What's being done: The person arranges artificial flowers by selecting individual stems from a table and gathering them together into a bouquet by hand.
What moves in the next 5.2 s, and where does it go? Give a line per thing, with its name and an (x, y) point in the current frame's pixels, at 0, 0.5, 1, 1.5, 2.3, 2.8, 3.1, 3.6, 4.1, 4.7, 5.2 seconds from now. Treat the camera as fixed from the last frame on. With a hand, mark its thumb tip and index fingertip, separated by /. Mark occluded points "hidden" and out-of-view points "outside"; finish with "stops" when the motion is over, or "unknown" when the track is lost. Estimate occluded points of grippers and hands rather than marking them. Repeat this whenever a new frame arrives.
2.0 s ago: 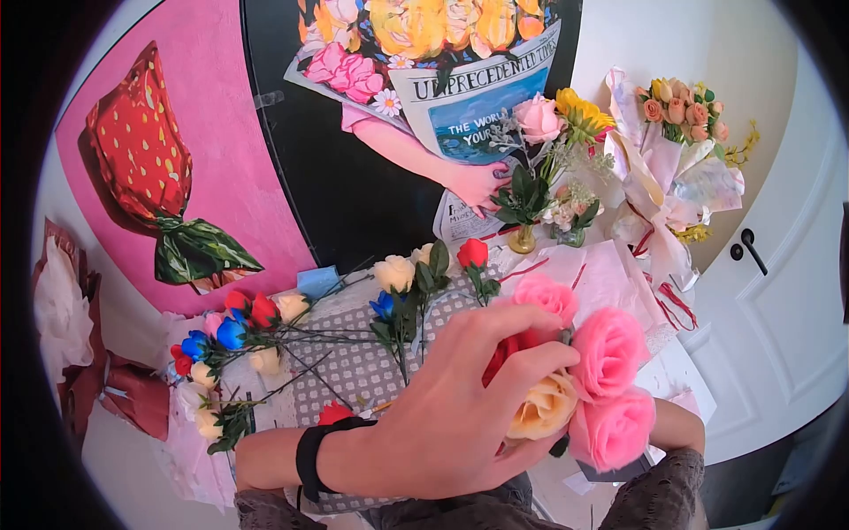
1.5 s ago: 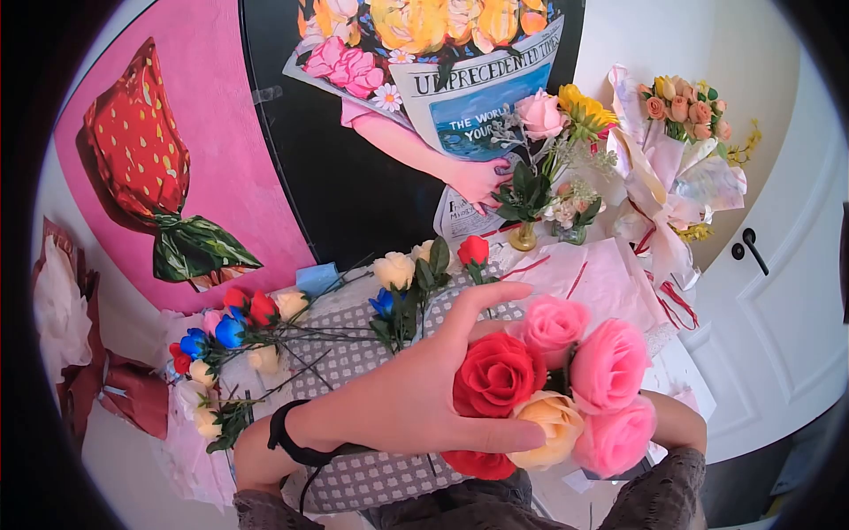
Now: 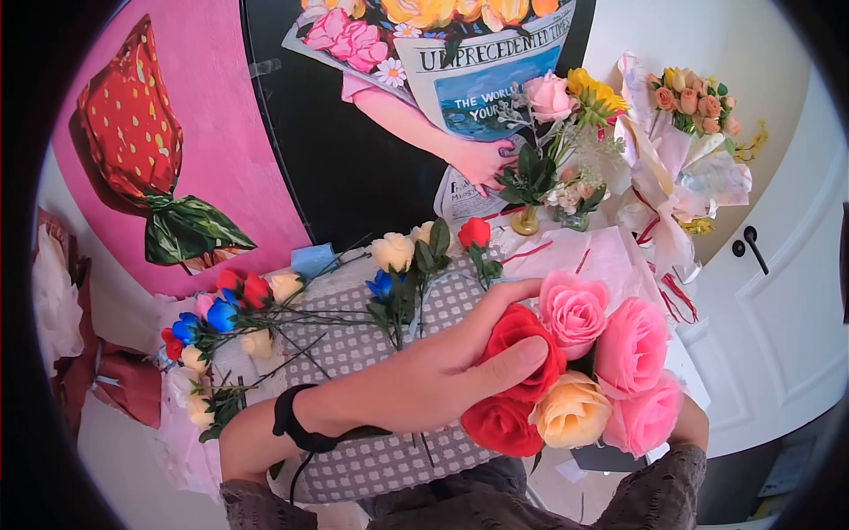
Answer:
bunch of pink and red roses: (570, 364) (569, 392) (560, 367) (629, 259) (584, 309) (575, 318) (572, 341) (579, 382) (567, 332) (560, 301) (544, 246)
large peach rose: (570, 411) (562, 435) (550, 407) (614, 270) (545, 332) (541, 355) (560, 387) (532, 418) (548, 398) (514, 425) (475, 390)
left hand: (540, 337)/(546, 286) (567, 423)/(585, 330) (569, 292)/(574, 286) (503, 275)/(498, 233) (586, 364)/(598, 362) (586, 383)/(591, 382) (593, 416)/(609, 382) (605, 428)/(648, 320) (533, 410)/(579, 368) (495, 420)/(525, 422) (450, 399)/(475, 381)
right hand: (523, 348)/(519, 314) (521, 341)/(519, 310) (522, 332)/(520, 302) (577, 299)/(577, 275) (572, 356)/(573, 341) (559, 359)/(560, 347) (545, 343)/(545, 333) (542, 354)/(550, 346) (524, 353)/(531, 349) (537, 334)/(541, 338) (530, 310)/(526, 329)

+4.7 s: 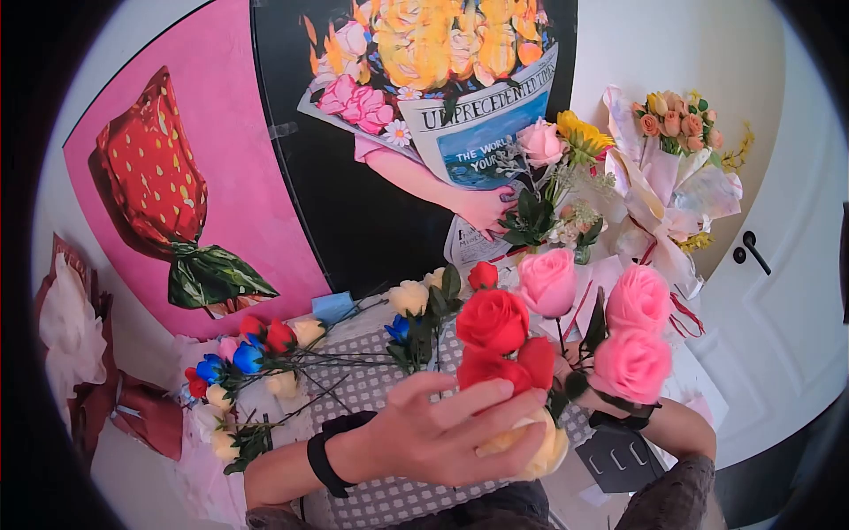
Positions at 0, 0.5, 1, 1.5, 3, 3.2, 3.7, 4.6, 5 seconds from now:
bunch of pink and red roses: (564, 331) (545, 283) (515, 283) (524, 289) (459, 306) (452, 328) (468, 309) (511, 367) (512, 349)
large peach rose: (528, 444) (489, 416) (462, 404) (471, 429) (313, 346) stops
large white rose: hidden hidden hidden hidden hidden hidden (254, 432) (443, 376) (455, 390)
left hand: (507, 434)/(533, 434) (468, 421)/(488, 403) (440, 408)/(462, 385) (456, 446)/(461, 408) (222, 425)/(195, 395) (217, 423)/(193, 387) (285, 458)/(260, 389) (456, 400)/(434, 348) (483, 411)/(461, 350)
right hand: (545, 363)/(549, 367) (536, 342)/(534, 359) (525, 339)/(520, 351) (524, 344)/(525, 349) (485, 364)/(480, 362) (491, 383)/(483, 390) (479, 371)/(482, 366) (491, 394)/(479, 352) (490, 383)/(480, 367)

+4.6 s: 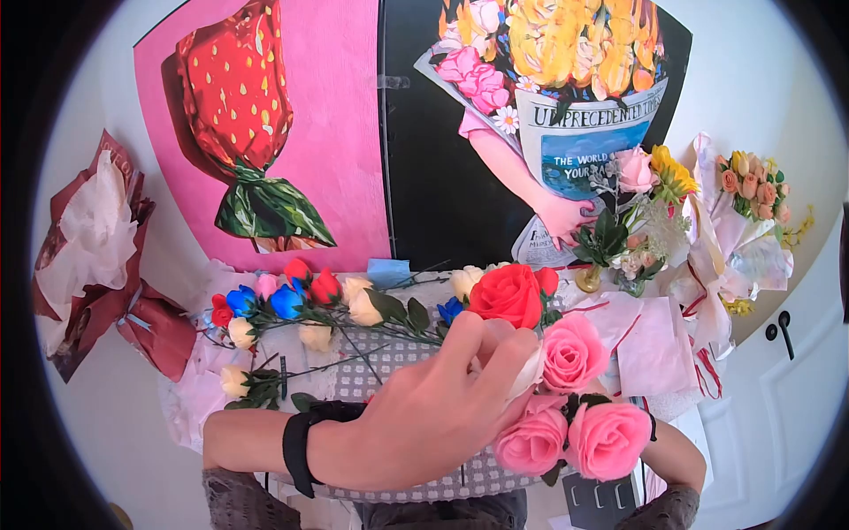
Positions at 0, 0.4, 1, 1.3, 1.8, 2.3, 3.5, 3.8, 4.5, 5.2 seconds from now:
bunch of pink and red roses: (557, 378) (562, 361) (585, 342) (582, 321) (550, 395) (591, 371) (572, 415) (568, 420) (528, 347) (473, 346)
large white rose: (523, 371) (530, 388) (486, 362) (505, 396) (526, 382) (547, 383) (500, 508) (493, 463) (564, 372) (493, 383)
left hand: (523, 398)/(528, 341) (550, 414)/(548, 349) (494, 368)/(505, 332) (509, 399)/(509, 383) (533, 393)/(534, 361) (566, 401)/(561, 341) (476, 526)/(489, 478) (482, 487)/(489, 449) (466, 434)/(447, 371) (418, 397)/(331, 358)
right hand: (531, 399)/(531, 355) (532, 388)/(526, 370) (556, 374)/(544, 365) (569, 363)/(549, 357) (548, 399)/(560, 356) (587, 417)/(585, 391) (524, 478)/(520, 453) (483, 460)/(482, 435) (499, 403)/(492, 379) (459, 347)/(449, 328)

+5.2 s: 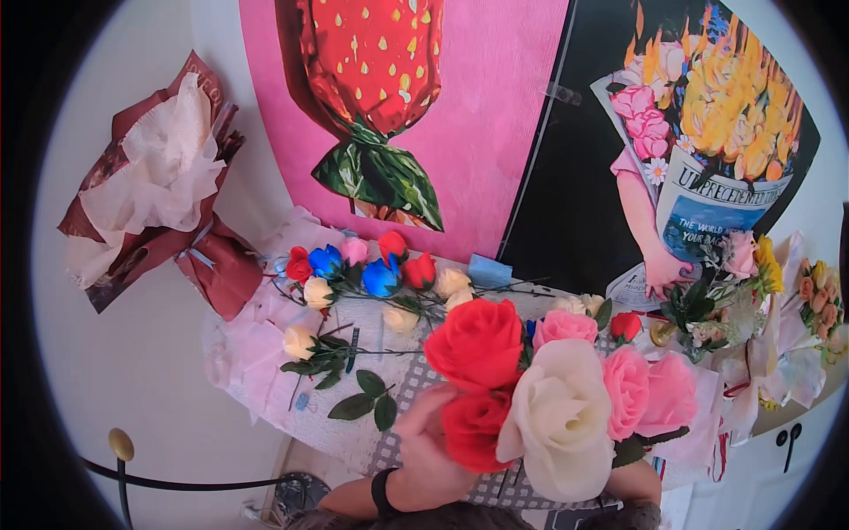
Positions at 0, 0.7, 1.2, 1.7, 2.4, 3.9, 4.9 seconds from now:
bunch of pink and red roses: (557, 378) (554, 399) (548, 415) (555, 376) (582, 358) (598, 359) (625, 363)
large white rose: (562, 417) (557, 456) (539, 468) (528, 433) hidden (609, 387) (619, 396)
left hand: (515, 431)/(456, 390) (468, 428)/(470, 423) (466, 441)/(462, 451) (500, 423)/(498, 384) (589, 411)/(656, 365) (629, 360)/(625, 289) (632, 423)/(645, 298)
right hand: (546, 377)/(538, 352) (545, 363)/(535, 340) (547, 364)/(536, 342) (558, 371)/(545, 350) (578, 379)/(566, 346) (576, 348)/(586, 317) (600, 338)/(612, 304)

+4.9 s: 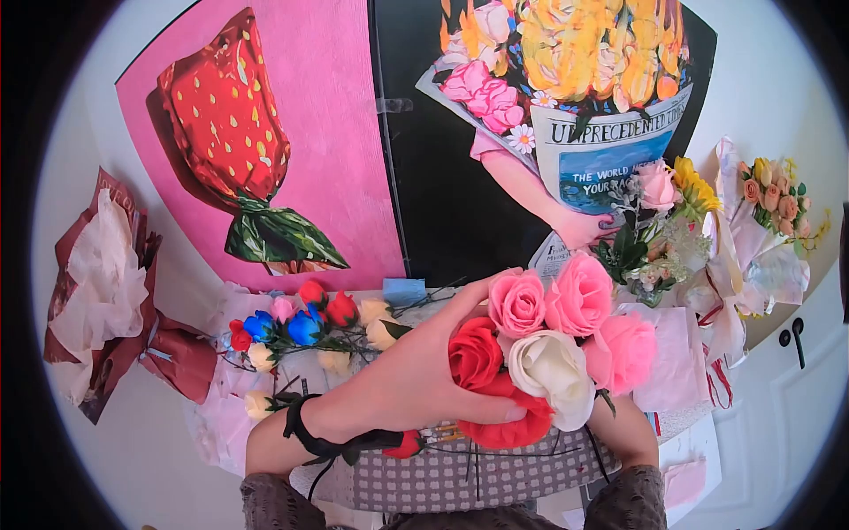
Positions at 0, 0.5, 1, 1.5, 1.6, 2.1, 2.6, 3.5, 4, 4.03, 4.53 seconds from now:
bunch of pink and red roses: (547, 342) (532, 332) (546, 334) (546, 334) (544, 331) (543, 336) (538, 357) (529, 378) (528, 382) stops
large white rose: (552, 376) (545, 353) (548, 371) (528, 375) (528, 372) (535, 377) (545, 410) (524, 429) (515, 428) (512, 430) (526, 426)
left hand: (526, 418)/(518, 280) (522, 375)/(518, 270) (545, 436)/(523, 246) (518, 358)/(563, 301) (522, 364)/(562, 295) (520, 383)/(569, 297) (530, 397)/(483, 267) (504, 390)/(515, 282) (504, 412)/(514, 341) (502, 412)/(513, 341) (490, 346)/(508, 315)
right hand: (509, 326)/(514, 287) (509, 318)/(515, 280) (523, 311)/(526, 273) (538, 317)/(528, 283) (539, 319)/(530, 284) (541, 320)/(532, 284) (531, 324)/(523, 286) (524, 337)/(516, 298) (517, 347)/(510, 307) (517, 347)/(510, 308) (524, 359)/(516, 320)

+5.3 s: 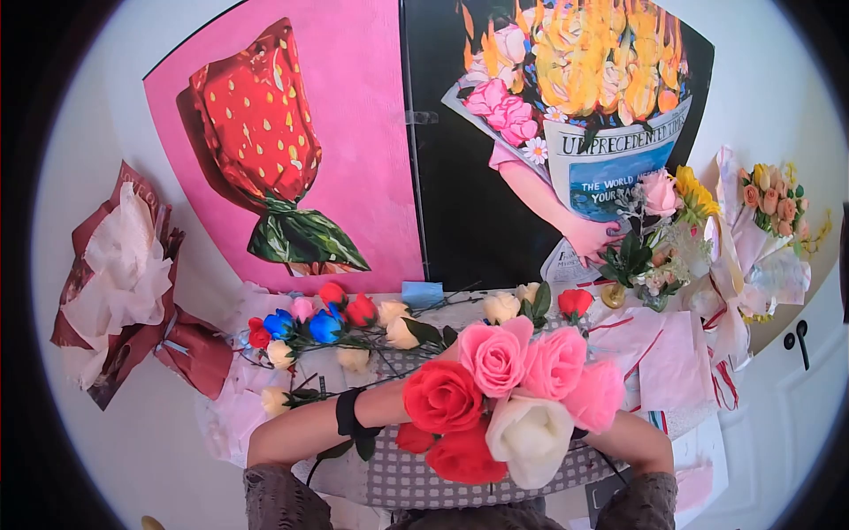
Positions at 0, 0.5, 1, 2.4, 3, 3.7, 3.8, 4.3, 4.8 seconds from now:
bunch of pink and red roses: (511, 391) hidden hidden hidden hidden (433, 329) (439, 333) (450, 370) hidden
large white rose: (529, 437) hidden hidden (457, 395) (449, 372) (441, 321) (449, 320) (456, 400) hidden
right hand: (536, 365)/(526, 324) (564, 355)/(575, 293) (459, 441)/(433, 384) (476, 388)/(470, 362) (497, 406)/(487, 388) (432, 398)/(413, 372) (434, 396)/(415, 373) (448, 412)/(422, 382) (494, 400)/(480, 370)

